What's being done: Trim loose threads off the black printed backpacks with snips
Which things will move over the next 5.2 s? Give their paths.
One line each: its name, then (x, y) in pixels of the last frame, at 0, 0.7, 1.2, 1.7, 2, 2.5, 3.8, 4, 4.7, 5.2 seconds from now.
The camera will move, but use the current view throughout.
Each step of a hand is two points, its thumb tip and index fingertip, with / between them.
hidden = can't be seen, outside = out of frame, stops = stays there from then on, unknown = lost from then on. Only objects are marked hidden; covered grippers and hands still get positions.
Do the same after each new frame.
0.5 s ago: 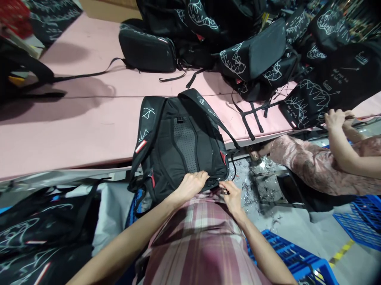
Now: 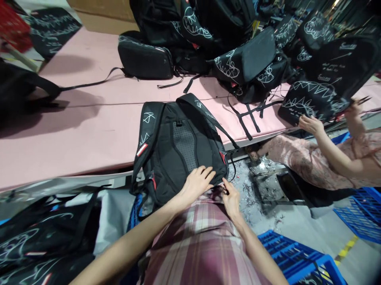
thread snips: (225, 188) (221, 181) (219, 179) (219, 180) (225, 185) (182, 205) hidden hidden (231, 166) (231, 164)
left hand: (212, 184)/(213, 176) (213, 172)/(212, 176) (212, 173)/(211, 177) (213, 176)/(214, 176) (188, 189)/(191, 181) (166, 202)/(163, 185) (156, 207)/(161, 204) (159, 207)/(163, 206) (169, 162)/(159, 158) (176, 186)/(174, 181)
right hand: (226, 191)/(221, 179) (224, 181)/(218, 176) (221, 177)/(222, 179) (220, 181)/(221, 181) (225, 185)/(222, 183) (182, 204)/(179, 204) (169, 201)/(167, 200) (162, 207)/(163, 207) (225, 165)/(227, 163) (226, 163)/(229, 160)

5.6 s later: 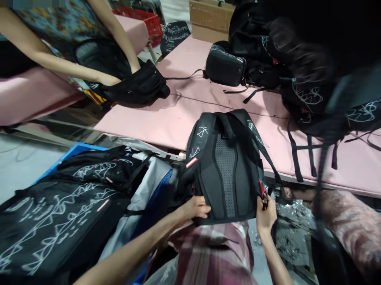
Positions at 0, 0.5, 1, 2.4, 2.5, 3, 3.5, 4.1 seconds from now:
black printed backpack: (226, 168) (224, 163) (222, 163) (219, 164) (218, 164) (218, 165) (222, 165) (225, 166)
thread snips: (265, 201) (246, 194) (205, 172) (204, 170) (203, 170) (221, 168) (210, 199) (221, 197)
left hand: (213, 209)/(216, 205) (203, 176)/(204, 168) (207, 186)/(205, 173) (205, 186)/(205, 175) (204, 186)/(206, 175) (189, 188)/(200, 180) (208, 172)/(204, 177) (208, 168)/(208, 173)
right hand: (260, 198)/(262, 195) (242, 194)/(243, 188) (208, 174)/(209, 172) (207, 170)/(207, 168) (206, 170)/(207, 169) (219, 172)/(220, 170) (211, 198)/(213, 180) (215, 199)/(215, 185)

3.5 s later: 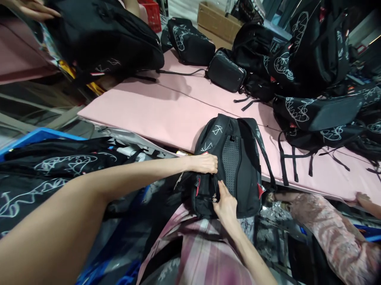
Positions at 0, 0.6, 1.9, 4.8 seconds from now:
black printed backpack: (229, 166) (231, 168) (228, 165) (203, 171)
thread snips: (215, 198) (226, 196) (276, 155) (244, 181)
left hand: (215, 172)/(212, 177) (215, 169)/(215, 173) (199, 124)/(205, 126) (156, 176)/(167, 176)
right hand: (216, 197)/(218, 180) (221, 198)/(220, 185) (270, 153)/(265, 156) (240, 179)/(237, 178)

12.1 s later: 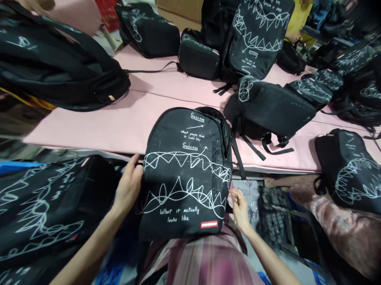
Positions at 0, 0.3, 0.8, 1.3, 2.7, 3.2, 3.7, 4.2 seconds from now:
black printed backpack: (187, 173) (189, 173) (188, 170) (192, 171) (193, 169) (194, 168) (192, 167) (197, 161)
thread snips: (233, 198) (217, 152) (226, 160) (228, 200) (229, 136) (227, 134) (227, 134) (245, 140)
left hand: (150, 167)/(147, 155) (166, 170)/(164, 157) (197, 143)/(201, 140) (228, 125)/(219, 123) (232, 113)/(224, 119) (231, 114)/(224, 120) (229, 115)/(222, 121) (225, 129)/(223, 117)
right hand: (234, 194)/(228, 189) (221, 162)/(214, 153) (223, 163)/(220, 164) (227, 197)/(221, 197) (229, 140)/(228, 136) (227, 138)/(225, 137) (225, 138)/(222, 136) (241, 142)/(241, 141)

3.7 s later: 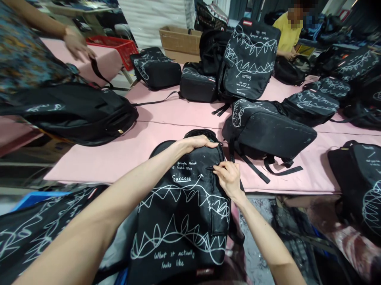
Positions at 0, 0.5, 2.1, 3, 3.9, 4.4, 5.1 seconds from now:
black printed backpack: (182, 207) (187, 199) (182, 214) (174, 228) (191, 216) (190, 235) (198, 221)
thread snips: (217, 169) (241, 166) (245, 178) stops
left hand: (220, 146)/(215, 150) (218, 159)/(216, 146) (213, 221)/(221, 208) (114, 214)/(122, 237) (201, 187)/(195, 191) (196, 223)/(195, 224) (189, 204)/(189, 192)
right hand: (218, 169)/(215, 167) (239, 168)/(239, 165) unknown

